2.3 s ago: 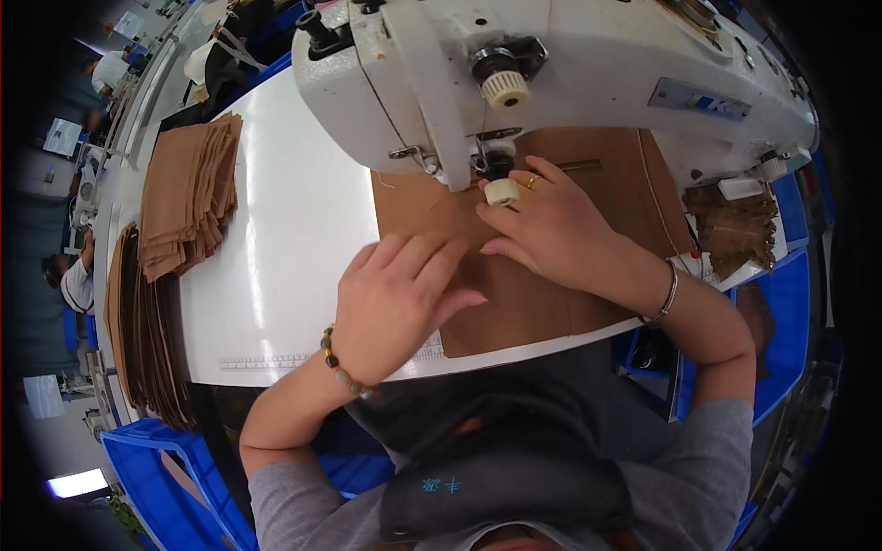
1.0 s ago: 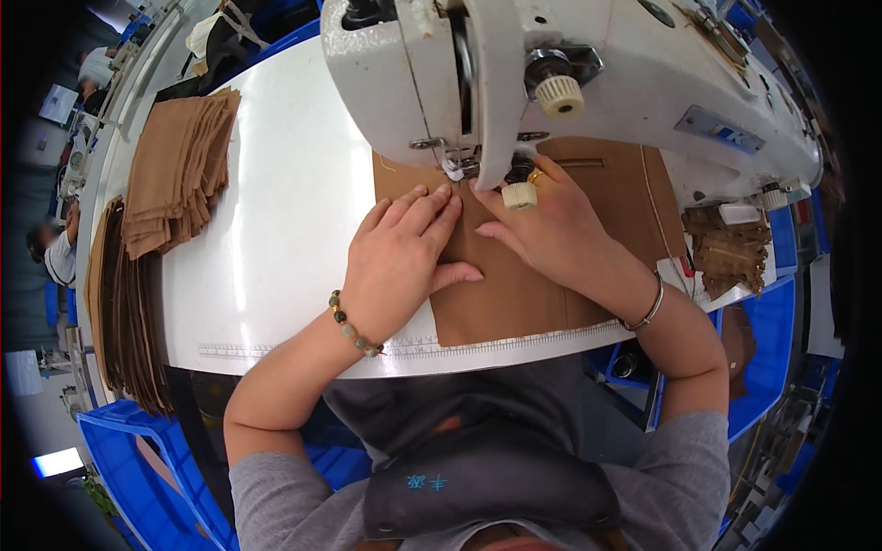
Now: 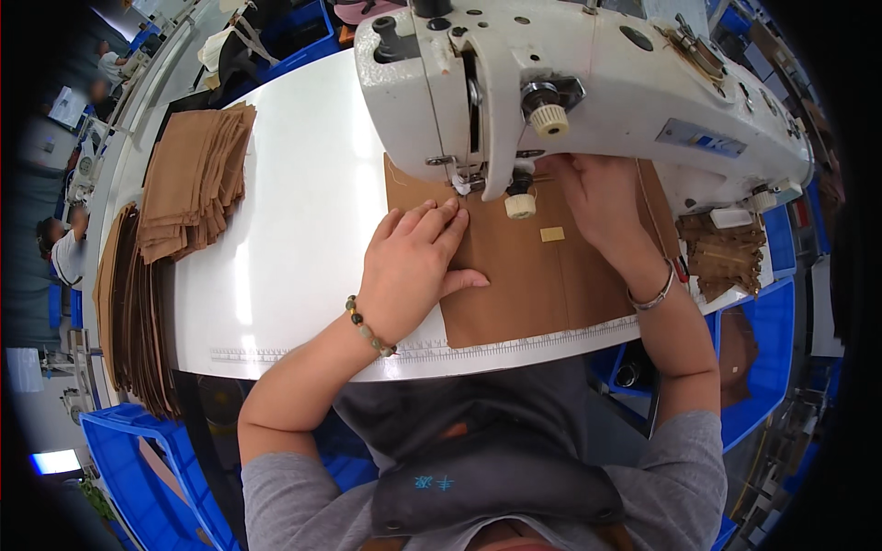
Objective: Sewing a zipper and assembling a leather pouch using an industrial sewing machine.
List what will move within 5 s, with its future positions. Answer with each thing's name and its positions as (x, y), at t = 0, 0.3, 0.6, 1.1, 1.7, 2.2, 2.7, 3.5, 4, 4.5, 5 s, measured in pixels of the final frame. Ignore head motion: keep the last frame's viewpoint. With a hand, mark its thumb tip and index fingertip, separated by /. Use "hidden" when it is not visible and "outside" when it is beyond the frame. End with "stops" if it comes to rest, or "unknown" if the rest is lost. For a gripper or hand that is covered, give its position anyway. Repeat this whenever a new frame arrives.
brown pouch panel with gold zipper: (528, 248) (530, 244) (537, 231) (532, 213) (549, 217) (526, 213) (514, 318) (520, 316) (504, 328) (441, 315) (455, 352)
red and black thread snips: (681, 267) (681, 267) (681, 267) (681, 267) (681, 267) (679, 253) (676, 241) (470, 250) (472, 217) (654, 210) (643, 207)
left hand: (477, 279)/(461, 211) (480, 278)/(461, 211) (472, 260)/(443, 247) (466, 244)/(456, 239) (493, 297)/(492, 262) (454, 281)/(478, 242) (421, 389)/(446, 356) (455, 389)/(458, 357) (425, 389)/(430, 365) (404, 388)/(375, 334) (483, 319)/(470, 242)
right hand: (531, 156)/(540, 149) (536, 178)/(556, 178) (507, 243)/(535, 239) (400, 288)/(459, 170) (401, 274)/(410, 216) (631, 254)/(637, 232) (681, 257)/(685, 234) (489, 264)/(486, 250) (489, 228)/(481, 206) (590, 232)/(607, 218) (562, 359)/(573, 338)

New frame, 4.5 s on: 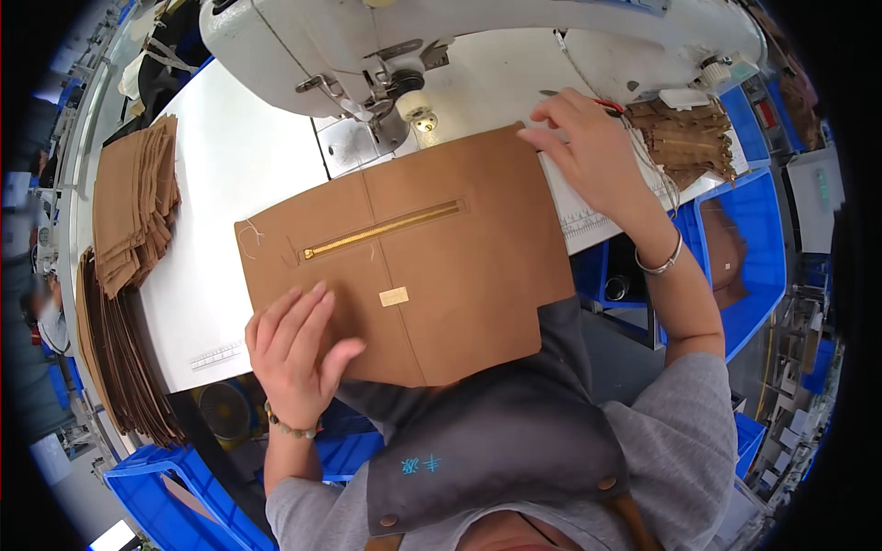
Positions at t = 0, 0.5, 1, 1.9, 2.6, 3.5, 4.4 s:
brown pouch panel with gold zipper: (397, 262) (416, 296) (410, 313) (425, 309) (431, 287) (724, 254) (724, 254)
left hand: (369, 345)/(325, 296) (434, 253)/(393, 172) (420, 297)/(426, 295) (430, 293)/(434, 271) (411, 254)/(362, 194) (332, 259)/(293, 219) (342, 220)/(333, 181)
right hand: (528, 137)/(545, 120) (524, 273)/(531, 248) (505, 260)/(495, 254) (518, 252)/(544, 286) (505, 232)/(516, 210) (718, 172)/(723, 166) (620, 195)/(612, 179)

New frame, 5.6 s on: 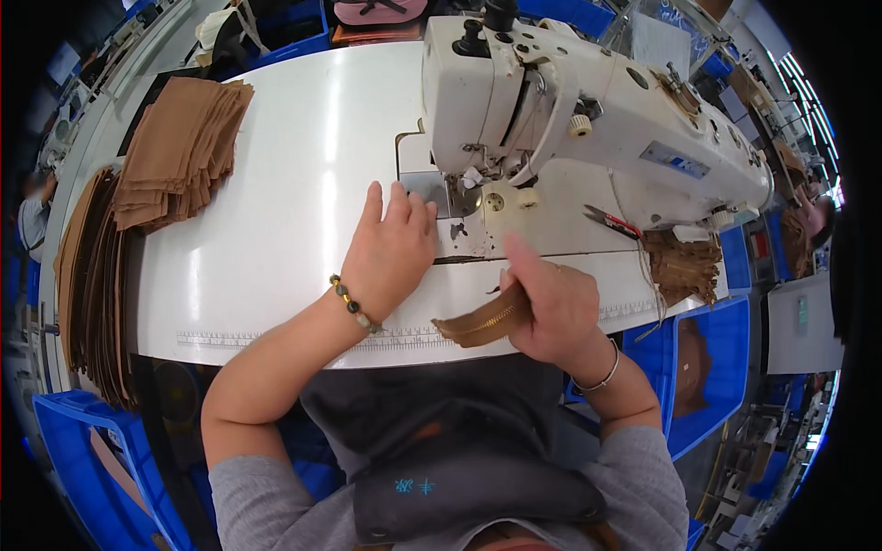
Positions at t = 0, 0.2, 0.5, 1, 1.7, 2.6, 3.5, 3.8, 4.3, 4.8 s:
brown zipper with gold teeth: (493, 317) (503, 296) (500, 307) (489, 343) (486, 338) (461, 346) (476, 347) (482, 330) stops
brown rectangular fabric piece: hidden hidden hidden hidden hidden hidden hidden (182, 131) (181, 126) (235, 104)
left hand: (413, 235)/(422, 202) (412, 232)/(423, 200) (413, 237)/(428, 202) (419, 234)/(437, 198) (395, 199)/(419, 189) (376, 167)/(381, 167) (430, 170)/(432, 160) (366, 148)/(366, 136) (174, 158)/(172, 151) (198, 134)/(216, 123)
right hand: (500, 281)/(494, 229) (519, 251)/(535, 180) (507, 264)/(525, 192) (473, 305)/(484, 243) (473, 320)/(480, 305) (465, 330)/(469, 317) (471, 332)/(476, 316) (468, 324)/(474, 309) (464, 322)/(470, 308) (462, 317)/(469, 304)

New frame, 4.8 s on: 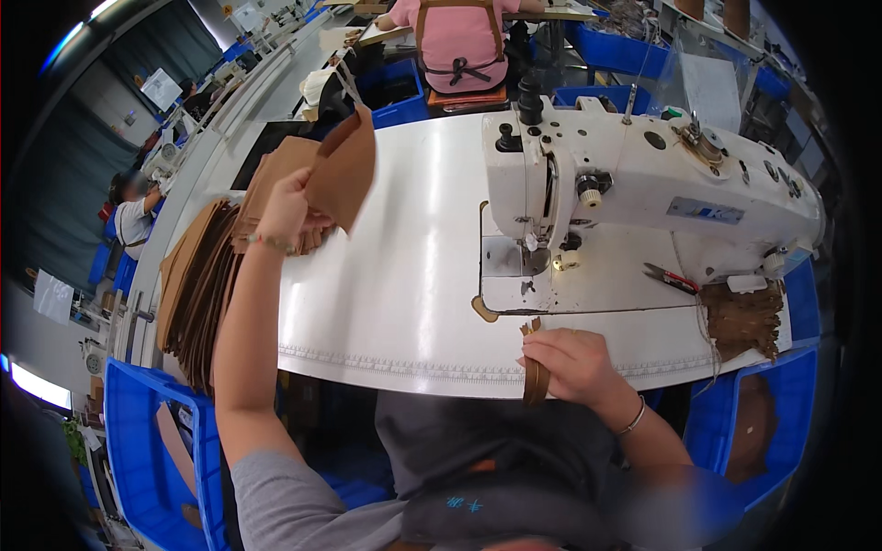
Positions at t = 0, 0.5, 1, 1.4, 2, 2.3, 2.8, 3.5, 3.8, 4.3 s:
brown zipper with gold teeth: (535, 372) (548, 377) (568, 353) (576, 355) (567, 348) (567, 349) (573, 339) (598, 359) hidden hidden
brown rectangular fabric piece: (345, 168) (494, 365) (540, 336) (545, 338) (540, 338) (540, 339) (543, 327) (548, 318) stops
left hand: (312, 188)/(328, 180) (454, 369)/(453, 348) (502, 308)/(502, 292) (497, 320)/(522, 288) (504, 319)/(524, 281) (510, 319)/(527, 282) (510, 302)/(526, 265) (491, 415)/(513, 391) (492, 419)/(514, 394) (530, 329)/(529, 281)
right hand: (524, 361)/(530, 350) (551, 343)/(536, 321) (552, 315)/(538, 292) (552, 318)/(541, 299) (546, 302)/(536, 286) (552, 303)/(546, 292) (552, 285)/(537, 266) (539, 399)/(521, 383) (544, 412)/(523, 391) (543, 416)/(525, 393)

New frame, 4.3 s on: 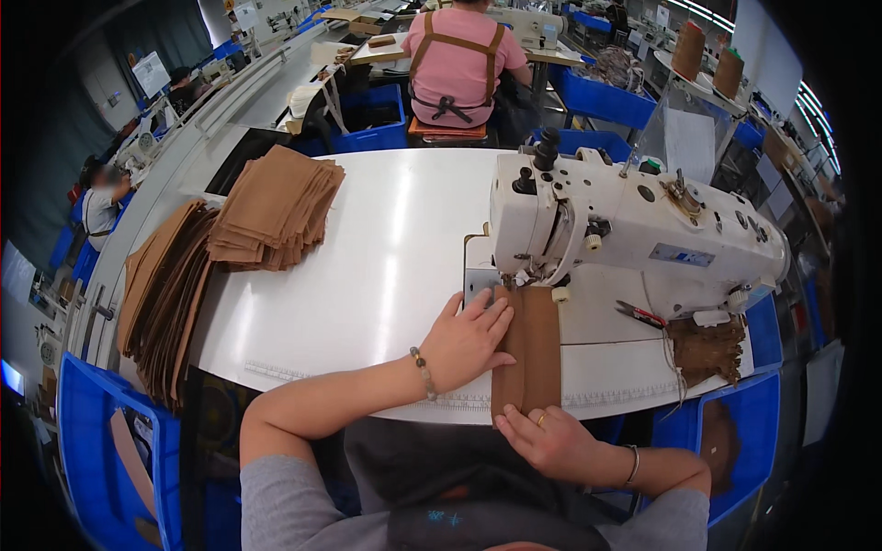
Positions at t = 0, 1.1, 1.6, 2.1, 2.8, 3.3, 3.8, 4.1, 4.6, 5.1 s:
brown zipper with gold teeth: hidden hidden (506, 474) (604, 371) (512, 430) (511, 408) (513, 371) (523, 369) stops
brown rectangular fabric piece: (528, 353) (529, 362) (527, 360) (524, 358) (534, 294) (523, 368) (527, 368) stops
left hand: (507, 359)/(507, 313) (503, 363)/(506, 309) (499, 360)/(504, 306) (499, 366)/(501, 308) (559, 401)/(586, 359) (576, 378)/(611, 341) (476, 323)/(489, 307) (494, 339)/(503, 302) (499, 367)/(502, 316) (499, 370)/(504, 314)
right hand: (521, 441)/(504, 419) (515, 471)/(515, 456) (525, 471)/(526, 461) (593, 371)/(595, 355) (515, 334)/(512, 330) (518, 335)/(516, 331) (516, 344)/(500, 332) (530, 347)/(513, 332) (527, 344)/(512, 323) (527, 346)/(512, 325)

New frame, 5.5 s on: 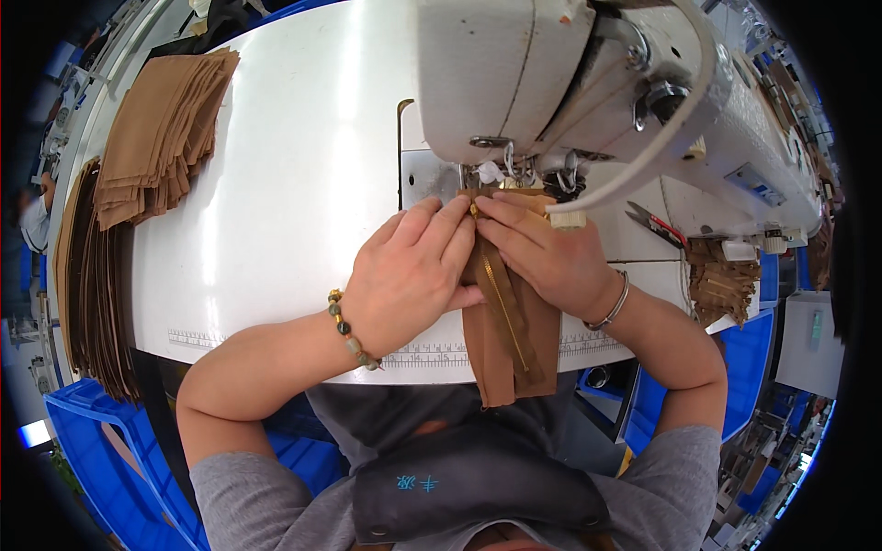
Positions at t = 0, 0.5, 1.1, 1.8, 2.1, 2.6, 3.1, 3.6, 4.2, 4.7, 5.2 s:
brown zipper with gold teeth: (498, 292) (498, 292) (499, 277) (498, 277) (499, 277) (498, 278) (499, 275) (481, 262) (478, 269) stops
brown rectangular fabric piece: (513, 299) (513, 297) (515, 286) (515, 286) (516, 286) (515, 286) (515, 283) stops
left hand: (467, 292)/(468, 214) (467, 292)/(468, 217) (465, 267)/(471, 197) (464, 271)/(469, 202) (465, 274)/(465, 202) (465, 277)/(472, 201) (464, 273)/(469, 197) (464, 327)/(493, 271) (450, 361)/(483, 310) (454, 360)/(485, 310) (465, 351)/(483, 316)
right hand: (505, 251)/(486, 220) (505, 254)/(485, 222) (509, 233)/(486, 205) (504, 235)/(486, 216) (499, 243)/(487, 220) (501, 251)/(483, 219) (503, 243)/(487, 217) (505, 324)/(515, 308) (492, 375)/(498, 367) (492, 380)/(491, 377) (493, 381)/(485, 375)

